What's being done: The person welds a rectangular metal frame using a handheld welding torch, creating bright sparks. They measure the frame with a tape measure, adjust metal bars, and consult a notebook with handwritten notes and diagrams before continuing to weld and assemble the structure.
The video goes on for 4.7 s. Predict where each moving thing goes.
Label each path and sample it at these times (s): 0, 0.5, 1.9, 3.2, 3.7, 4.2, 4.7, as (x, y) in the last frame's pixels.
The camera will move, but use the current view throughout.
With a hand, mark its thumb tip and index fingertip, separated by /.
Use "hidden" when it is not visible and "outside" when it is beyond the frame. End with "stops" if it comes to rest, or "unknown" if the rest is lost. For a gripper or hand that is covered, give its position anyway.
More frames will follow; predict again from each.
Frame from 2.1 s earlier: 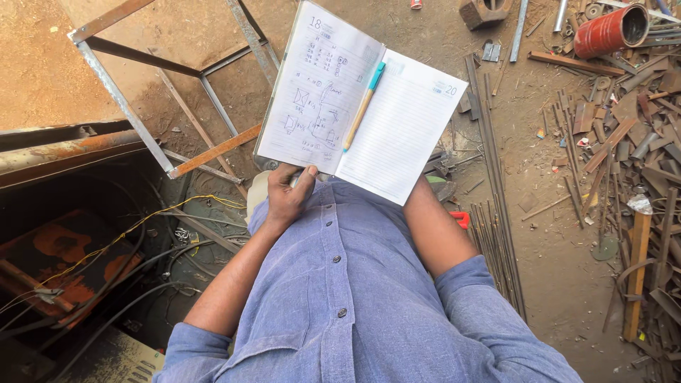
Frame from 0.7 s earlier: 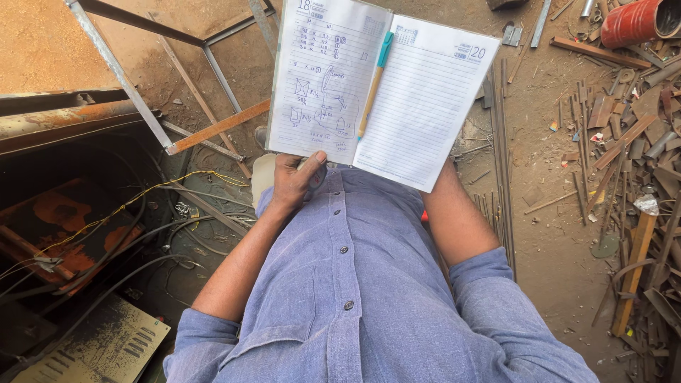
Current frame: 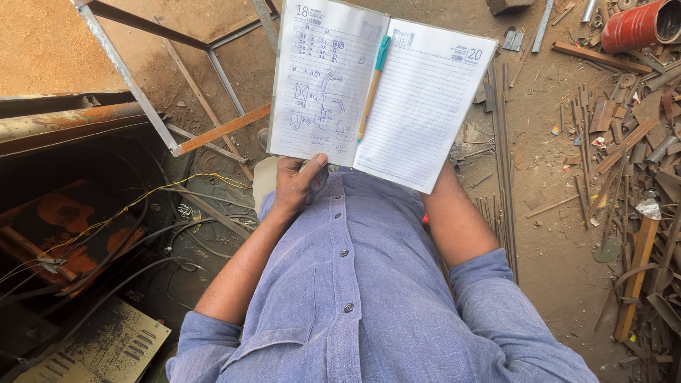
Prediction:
green-covered notebook: (373, 90) (374, 95) (371, 94) (414, 121) (391, 120) (396, 136) (431, 138)
left hand: (323, 158)/(327, 152) (327, 158)/(330, 155) (324, 157)/(328, 152) (360, 174)/(349, 161) (361, 168)/(363, 159) (352, 150)/(342, 139) (366, 155)/(356, 150)
right hand: (430, 86)/(389, 75) (427, 84)/(385, 75) (429, 84)/(383, 74) (419, 84)/(363, 81) (425, 115)/(389, 112) (392, 157)/(390, 154) (422, 148)/(417, 148)

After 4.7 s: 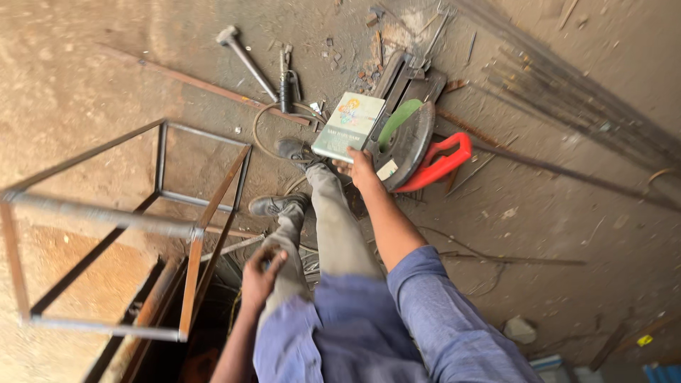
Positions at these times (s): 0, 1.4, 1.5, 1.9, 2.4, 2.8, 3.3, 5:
green-covered notebook: (349, 127) (433, 87) (430, 87) (407, 84) stops
welded rectangular metal frame: (133, 229) (133, 229) (133, 229) (133, 229) (133, 229) (133, 229) (133, 229) (173, 179)
blue and white tape measure: hidden (300, 243) (304, 243) (308, 246) (300, 282) (295, 314) (302, 318) (258, 292)
left hand: (287, 255)/(279, 248) (310, 234)/(312, 236) (314, 234)/(314, 235) (319, 237)/(317, 234) (306, 272)/(301, 264) (297, 303)/(291, 298) (299, 309)/(296, 305) (238, 278)/(239, 273)
right hand: (349, 144)/(346, 143) (413, 80)/(415, 81) (402, 88)/(404, 88) (354, 154)/(360, 141) (350, 175)/(354, 163) (309, 190)/(310, 178) (234, 303)/(208, 298) outside/(9, 60)

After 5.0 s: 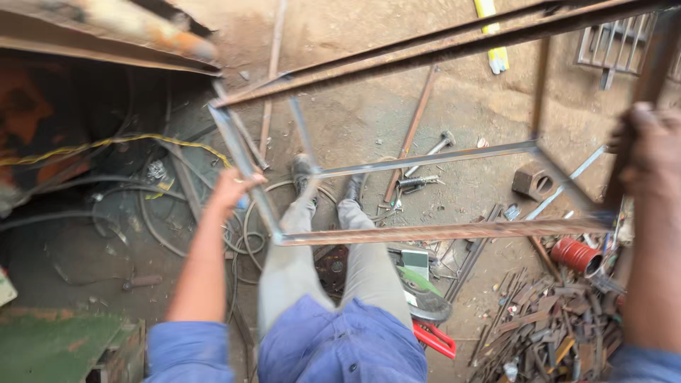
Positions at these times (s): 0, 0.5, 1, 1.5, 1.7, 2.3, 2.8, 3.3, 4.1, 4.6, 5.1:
welded rectangular metal frame: (431, 133) (352, 107) (349, 111) (347, 103) (352, 108) (353, 107) (353, 95) (342, 84) stops
blue and white tape measure: (242, 201) (232, 77) (255, 64) (247, 62) (239, 66) (243, 70) (271, 128) (308, 201) hidden hidden hidden
silver angle bar: (567, 183) (567, 183) (567, 183) (567, 183) (567, 183) (567, 183) (567, 183) (567, 183) (567, 183) (567, 183) (574, 202)
left hand: (259, 171)/(257, 166) (243, 32)/(239, 64) (271, 19)/(259, 47) (265, 16)/(252, 42) (253, 22)/(237, 42) (259, 20)/(244, 45) (288, 27)/(273, 27) (329, 199)/(318, 187) (403, 221)/(394, 210) (473, 265)/(464, 258) (419, 266)/(410, 255)
right hand: (639, 92)/(630, 109) (495, 105)/(485, 113) (481, 113)/(472, 119) (479, 116)/(471, 122) (482, 117)/(476, 122) (482, 116)/(474, 122) (462, 114)/(480, 114) (407, 216)/(425, 211) (459, 315)/(475, 321) (502, 245)/(511, 252) unknown

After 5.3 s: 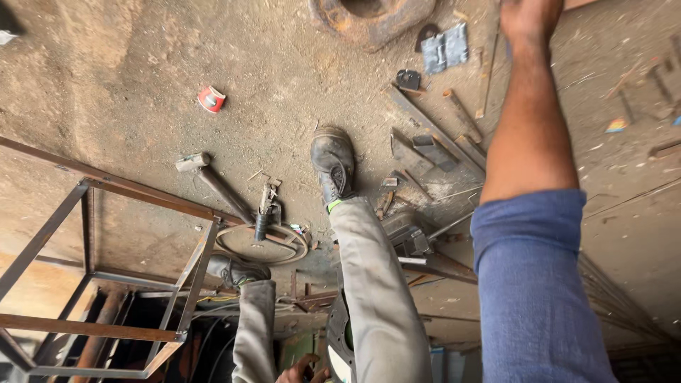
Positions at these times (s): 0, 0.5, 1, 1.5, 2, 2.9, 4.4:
blue and white tape measure: hidden hidden outside outside (247, 360) (236, 332) (254, 348)
silver angle bar: (474, 12) (482, 33) (198, 279) outside (210, 352) (218, 336) (224, 328)
silver angle bar: hidden (492, 25) (228, 241) (213, 376) (211, 346) (182, 314) (120, 332)
left hand: (328, 370)/(316, 357) (352, 379)/(342, 361) outside/(234, 360) outside/(228, 376) (220, 360)/(228, 342) (215, 329)/(226, 326) (229, 337)/(246, 339)
right hand: (507, 23)/(527, 1) (479, 110)/(490, 100) (368, 343)/(378, 318) outside/(281, 375) (237, 353)/(250, 341) (227, 333)/(223, 318) (120, 343)/(118, 329)

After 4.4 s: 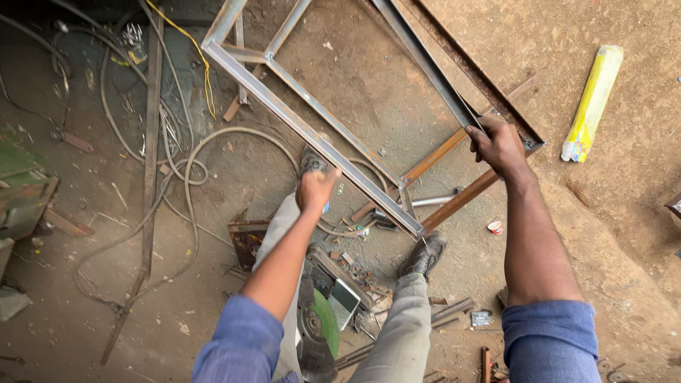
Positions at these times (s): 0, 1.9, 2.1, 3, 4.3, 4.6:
blue and white tape measure: (325, 206) (325, 226) (327, 223) (413, 236) (403, 237) (440, 250)
silver angle bar: (314, 138) (327, 86) stops
silver angle bar: (422, 59) hidden hidden hidden (458, 46) (458, 46)
left hand: (339, 173)/(325, 189) (343, 199)/(326, 215) (338, 187)/(332, 206) (383, 225)/(396, 207) (389, 233)/(396, 221) (386, 150)/(393, 139)

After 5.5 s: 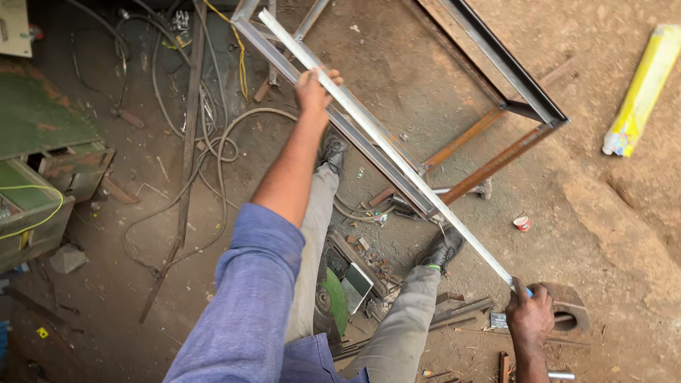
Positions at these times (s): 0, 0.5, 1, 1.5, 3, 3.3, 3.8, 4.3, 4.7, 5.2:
blue and white tape measure: (526, 294) (501, 249) (493, 224) (499, 219) (459, 305) (436, 304) (431, 298) (419, 294) (415, 309) (434, 341)
left hand: (313, 70)/(324, 67) (331, 86)/(324, 91) (326, 80)/(328, 75) (333, 88)/(335, 84) (356, 128)/(364, 119) (356, 133)/(365, 123) (356, 136)/(365, 120) (378, 178)/(391, 141) (358, 266)/(356, 246) (262, 339)/(242, 328)
right hand: (513, 293)/(514, 276) (495, 256)/(491, 243) (490, 234)/(486, 216) (495, 227)/(490, 211) (455, 309)/(458, 298) (432, 306)/(441, 290) (427, 301)/(436, 284) (415, 294)/(426, 280) (426, 293)/(416, 294) (451, 326)/(447, 322)

